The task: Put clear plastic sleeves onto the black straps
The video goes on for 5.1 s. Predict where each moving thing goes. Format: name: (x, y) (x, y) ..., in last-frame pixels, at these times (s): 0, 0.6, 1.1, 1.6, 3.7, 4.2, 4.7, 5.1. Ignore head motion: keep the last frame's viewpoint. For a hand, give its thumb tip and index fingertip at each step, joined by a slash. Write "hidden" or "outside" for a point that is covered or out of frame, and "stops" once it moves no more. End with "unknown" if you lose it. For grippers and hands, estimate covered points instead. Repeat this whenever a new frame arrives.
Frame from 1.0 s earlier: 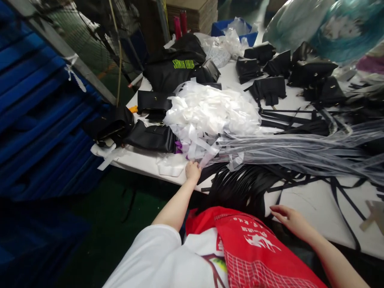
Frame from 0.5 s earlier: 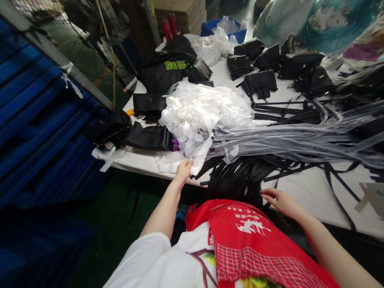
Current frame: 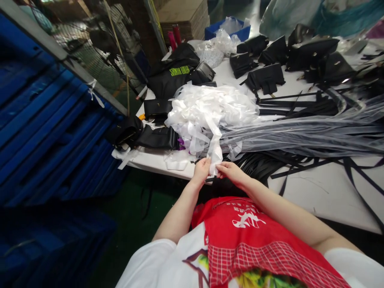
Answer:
clear plastic sleeve: (214, 152) (210, 152) (207, 152) (208, 158) (196, 163) (195, 166) (195, 170) (194, 174)
heap of clear plastic sleeves: (213, 112) (213, 112) (213, 112) (213, 112) (209, 98) (217, 98) (210, 108) (216, 105)
left hand: (212, 157)/(213, 165) (209, 168)/(211, 167) (205, 171)/(206, 176) (198, 173)/(199, 161) unknown
right hand: (214, 165)/(215, 171) (223, 170)/(226, 174) (232, 166)/(232, 159) (214, 169)/(208, 174) (211, 63)/(207, 65) (228, 68)/(232, 57) (207, 103)/(207, 92) (199, 180)/(198, 177)

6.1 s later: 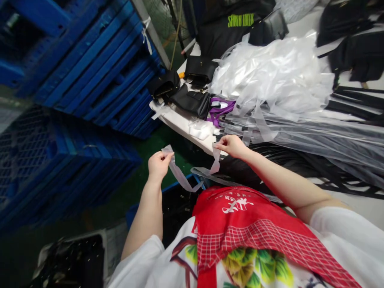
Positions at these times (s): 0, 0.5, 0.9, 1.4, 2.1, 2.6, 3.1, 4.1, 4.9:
clear plastic sleeve: (192, 187) (182, 185) (199, 170) (216, 154) (217, 152) (215, 152) (210, 153) (225, 154) (242, 157)
long black strap: hidden hidden hidden hidden hidden hidden (242, 154) (329, 138) (346, 137)
left hand: (173, 154)/(172, 158) (183, 174)/(185, 174) (203, 164)/(203, 166) (222, 159)/(218, 160) (222, 158)/(219, 159) (220, 158)/(217, 158) (216, 158)/(213, 159) (230, 160)/(232, 164) (239, 167)/(245, 169)
right hand: (213, 147)/(220, 149) (172, 165)/(175, 165) (208, 156)/(209, 153) (267, 168)/(264, 166) (259, 152)/(258, 157) (253, 154)/(255, 161) (256, 148)/(252, 148) (360, 120)/(349, 124) (334, 130)/(329, 127)

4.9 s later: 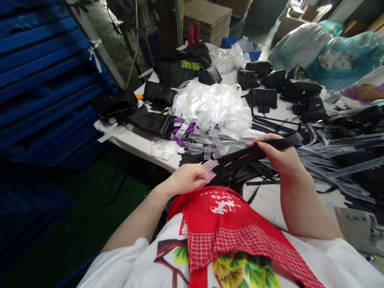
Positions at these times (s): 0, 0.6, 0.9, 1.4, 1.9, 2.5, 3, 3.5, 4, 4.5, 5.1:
clear plastic sleeve: (208, 171) (217, 167) (208, 168) (213, 167) (207, 168) (209, 169) (209, 174) (207, 176) (208, 167) (195, 177) (182, 194)
long black strap: (264, 147) (252, 150) (253, 151) (268, 151) (266, 152) (266, 155) (269, 156) (259, 156) (210, 149) (218, 152) (215, 151)
left hand: (207, 182)/(212, 182) (217, 178)/(219, 179) (214, 170)/(211, 176) (213, 174)/(214, 175) (212, 171)/(210, 175) (214, 173)/(212, 176) (213, 180)/(210, 184) (215, 171)/(208, 182) (211, 173)/(208, 153) (205, 170)/(206, 179) (204, 161)/(211, 169)
right hand: (258, 144)/(256, 142) (238, 153)/(233, 153) (240, 158)/(236, 168) (280, 146)/(270, 147) (278, 146)/(268, 148) (274, 150)/(266, 152) (265, 153)/(259, 153) (239, 157)/(232, 159) (216, 152)/(202, 155) (226, 125)/(219, 123) (229, 115)/(220, 121)

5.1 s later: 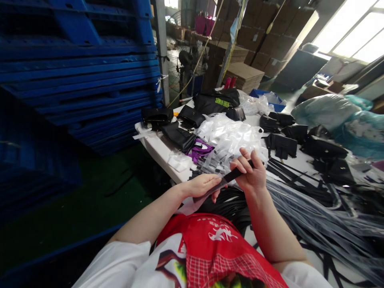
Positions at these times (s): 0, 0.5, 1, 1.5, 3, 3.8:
clear plastic sleeve: (195, 202) (188, 187) (181, 174) (181, 197) (183, 188) (191, 190)
long black strap: (234, 174) (225, 167) (231, 141) (223, 164) (216, 152) (226, 163)
left hand: (223, 179)/(225, 190) (211, 173)/(206, 183) (216, 147)/(216, 160) (219, 164)/(220, 177) (217, 150)/(214, 163) (218, 167)/(213, 178)
right hand: (252, 149)/(244, 151) (243, 141)/(243, 140) (266, 86)/(251, 94) (237, 136)/(231, 138) (223, 128)/(220, 128) (245, 140)/(243, 140)

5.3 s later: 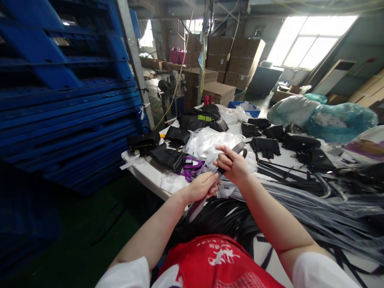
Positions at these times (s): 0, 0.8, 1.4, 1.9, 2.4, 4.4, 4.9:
clear plastic sleeve: (197, 208) (199, 203) (202, 197) (199, 198) (202, 201) (263, 180) (248, 182)
long black strap: (213, 182) (212, 180) (209, 183) (202, 192) (203, 198) (263, 180) (248, 182)
left hand: (220, 173)/(219, 184) (223, 168)/(221, 178) (224, 163)/(223, 174) (222, 158)/(223, 172) (230, 161)/(230, 173) (211, 159)/(210, 161) (172, 184)/(170, 188)
right hand: (222, 148)/(217, 151) (221, 147)/(214, 152) (217, 154)/(204, 157) (228, 145)/(214, 147) (247, 133)/(234, 132) unknown

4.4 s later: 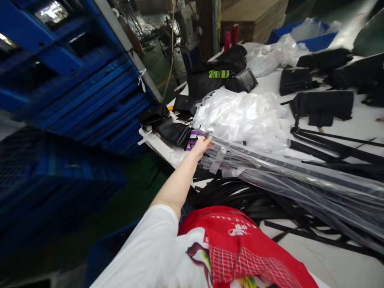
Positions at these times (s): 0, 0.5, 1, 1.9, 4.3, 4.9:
clear plastic sleeve: (288, 166) (265, 164) hidden hidden hidden hidden
long black strap: (288, 166) (265, 164) hidden hidden hidden hidden
clear plastic sleeve: (178, 158) (178, 158) (180, 159) (168, 154) (133, 169) (164, 177)
left hand: (211, 137)/(212, 139) (175, 160)/(175, 163) (173, 162)/(174, 164) (166, 159)/(170, 161) (138, 164)/(143, 165) (158, 198)/(158, 200)

